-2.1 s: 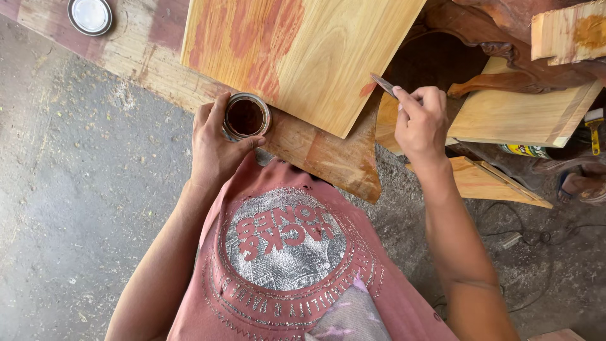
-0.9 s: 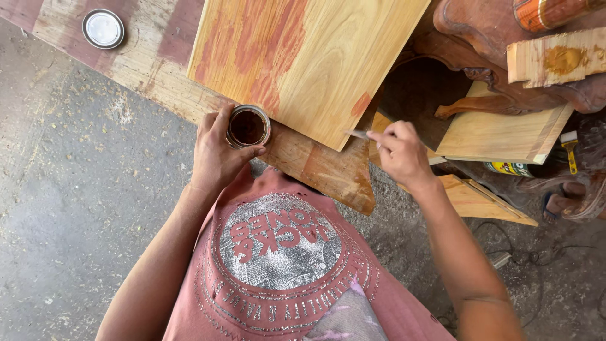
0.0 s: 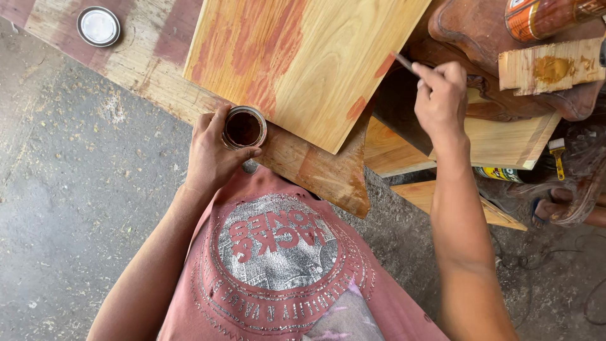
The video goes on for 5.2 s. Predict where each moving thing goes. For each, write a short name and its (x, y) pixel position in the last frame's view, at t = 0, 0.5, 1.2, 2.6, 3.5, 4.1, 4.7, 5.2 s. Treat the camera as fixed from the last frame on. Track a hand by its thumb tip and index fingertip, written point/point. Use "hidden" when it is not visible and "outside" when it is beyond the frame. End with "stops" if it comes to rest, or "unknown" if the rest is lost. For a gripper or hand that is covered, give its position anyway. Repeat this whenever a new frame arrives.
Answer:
open tin of red-brown filler: (243, 129) (247, 137) (232, 145) (239, 150) (241, 148) (252, 145) (265, 145) (279, 144)
small knife: (405, 63) (385, 97) (411, 33) (344, 150) (332, 152) (343, 156) (342, 167) (344, 140)
left hand: (258, 154)/(231, 106) (260, 158)/(231, 111) (252, 162)/(226, 117) (261, 172)/(234, 128) (259, 166)/(231, 122) (266, 163)/(238, 120) (273, 161)/(247, 121) (289, 160)/(261, 120)
right hand: (420, 83)/(412, 73) (404, 105)/(395, 95) (424, 57)/(415, 39) (361, 162)/(349, 151) (346, 160)/(334, 152) (355, 165)/(345, 156) (359, 174)/(349, 165) (352, 148)/(348, 140)

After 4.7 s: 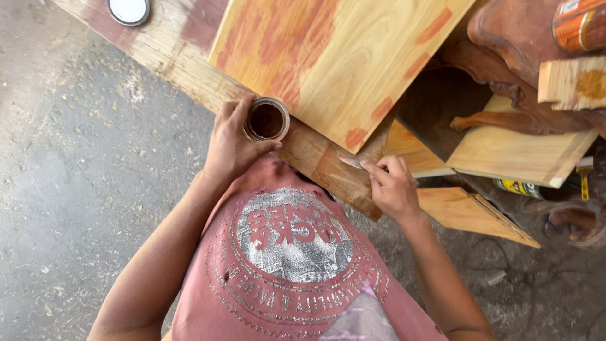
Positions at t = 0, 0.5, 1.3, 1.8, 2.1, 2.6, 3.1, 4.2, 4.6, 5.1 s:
open tin of red-brown filler: (266, 120) (287, 122) outside hidden hidden hidden hidden hidden hidden hidden
small knife: (357, 164) (364, 132) (409, 38) (349, 115) (344, 173) (322, 194) (291, 243) (322, 299) (312, 268) (242, 290)
pale wooden panel with red patches: (331, 47) (331, 47) (331, 47) (331, 47) (344, 19) outside hidden outside outside outside
left hand: (278, 147)/(252, 94) (297, 147)/(268, 95) (204, 20)/outside (175, 78)/(150, 15) (244, 28)/(245, 21) outside outside outside outside outside
right hand: (376, 174)/(366, 163) (372, 143)/(368, 133) (421, 54)/(422, 26) (350, 123)/(359, 111) (339, 183)/(349, 176) (312, 205)/(326, 194) (279, 258)/(288, 243) (317, 304)/(324, 288) (309, 272)/(314, 259) (238, 293)/(247, 280)

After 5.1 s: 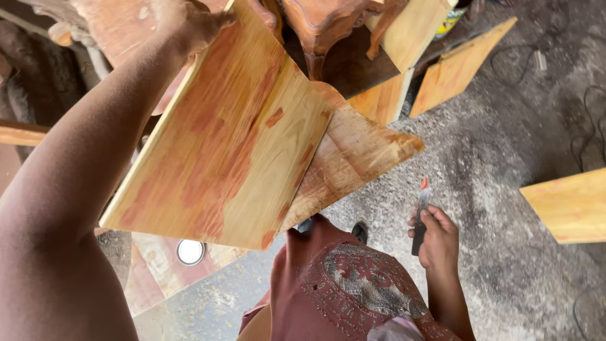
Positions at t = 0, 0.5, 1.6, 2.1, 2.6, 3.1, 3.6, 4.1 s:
small knife: (422, 210) (415, 239) outside outside outside outside (595, 246) (560, 215)
pale wooden panel with red patches: (232, 142) (255, 188) (605, 240) (578, 226) (551, 227) (565, 237) (577, 224) (560, 210)
left hand: (233, 13)/(215, 19) (305, 81)/(278, 81) outside outside (560, 196)/(564, 193) (582, 200)/(582, 190) (583, 202)/(582, 184) (520, 203)/(514, 203)
right hand: (423, 213)/(418, 206) (415, 248)/(411, 243) outside outside outside outside (582, 230)/(587, 234) (551, 211)/(555, 212)

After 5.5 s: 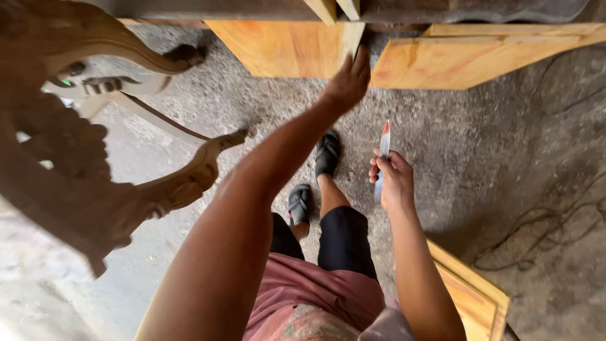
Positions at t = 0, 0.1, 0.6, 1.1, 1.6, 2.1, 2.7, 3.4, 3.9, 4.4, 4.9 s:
small knife: (383, 152) (388, 160) (392, 185) (369, 230) (375, 313) outside (172, 303) (31, 209) outside outside outside
orange wooden panel with a whitish edge strip: (284, 47) (284, 50) (278, 53) (280, 109) outside hidden outside outside outside stops
left hand: (369, 81)/(378, 50) (356, 64)/(370, 36) (329, 49)/(353, 32) (316, 128)/(320, 124) outside/(315, 324) unknown
right hand: (374, 144)/(368, 135) (378, 153)/(373, 146) (385, 176)/(381, 168) (363, 227)/(360, 219) (367, 318)/(369, 304) outside/(336, 338) (162, 309)/(163, 284) (40, 228)/(41, 214) outside outside outside

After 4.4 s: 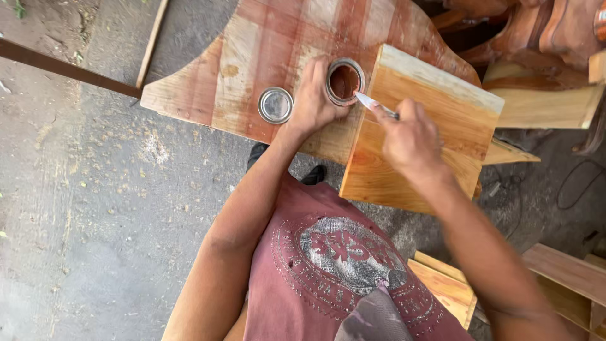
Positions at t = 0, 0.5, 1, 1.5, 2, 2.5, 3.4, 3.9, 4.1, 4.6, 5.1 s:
small knife: (375, 106) (383, 97) (379, 91) (378, 91) (354, 104) (406, 156) (418, 213) (428, 192) (438, 179) (466, 168) (497, 171)
orange wooden panel with a whitish edge strip: (421, 131) (421, 131) (421, 131) (421, 131) (421, 131) (421, 131) (411, 139) (403, 130) (402, 130) (407, 142) (407, 142)
wood scrap with ochre putty: (597, 66) (597, 66) (597, 66) (597, 66) hidden hidden hidden hidden hidden hidden (595, 51)
left hand: (352, 101)/(330, 59) (352, 102)/(334, 60) (347, 106)/(342, 58) (350, 103)/(344, 57) (351, 99)/(333, 54) (332, 100)/(314, 43) (330, 175)/(318, 136) (317, 165)/(300, 143) (319, 168)/(301, 145) (379, 151)/(367, 131) (561, 50)/(531, 66)
right hand: (392, 132)/(370, 109) (399, 108)/(388, 95) (397, 101)/(371, 96) (385, 98)/(380, 83) (355, 128)/(353, 103) (396, 175)/(403, 157) (415, 219)/(418, 217) (430, 201)/(433, 197) (440, 190)/(442, 186) (466, 175)/(464, 168) (498, 178)/(494, 170)

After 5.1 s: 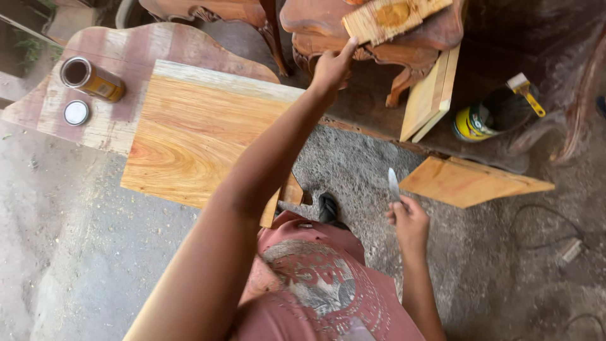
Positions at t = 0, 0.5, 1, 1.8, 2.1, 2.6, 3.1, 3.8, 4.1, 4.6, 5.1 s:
small knife: (395, 189) (403, 182) (341, 156) (260, 170) (262, 174) (349, 156) (305, 162) (303, 160) (304, 161) (305, 162) (295, 159)
wood scrap with ochre putty: (394, 16) (298, 61) (209, 171) (162, 177) (164, 176) (66, 214) (181, 135) (181, 137) stops
left hand: (362, 27)/(361, 54) (260, 83)/(264, 93) (240, 209)/(211, 211) (242, 203)/(214, 180) (240, 199)/(212, 180) (116, 249)/(109, 255) (224, 156)/(191, 149) (227, 154)/(194, 149) stops
right hand: (394, 197)/(393, 188) (404, 189)/(403, 184) (344, 164)/(343, 159) (274, 180)/(266, 171) (271, 181)/(264, 172) (356, 164)/(353, 156) (319, 171)/(310, 161) (317, 168)/(306, 159) (319, 168)/(309, 160) (318, 170)/(309, 161) (308, 169)/(298, 158)

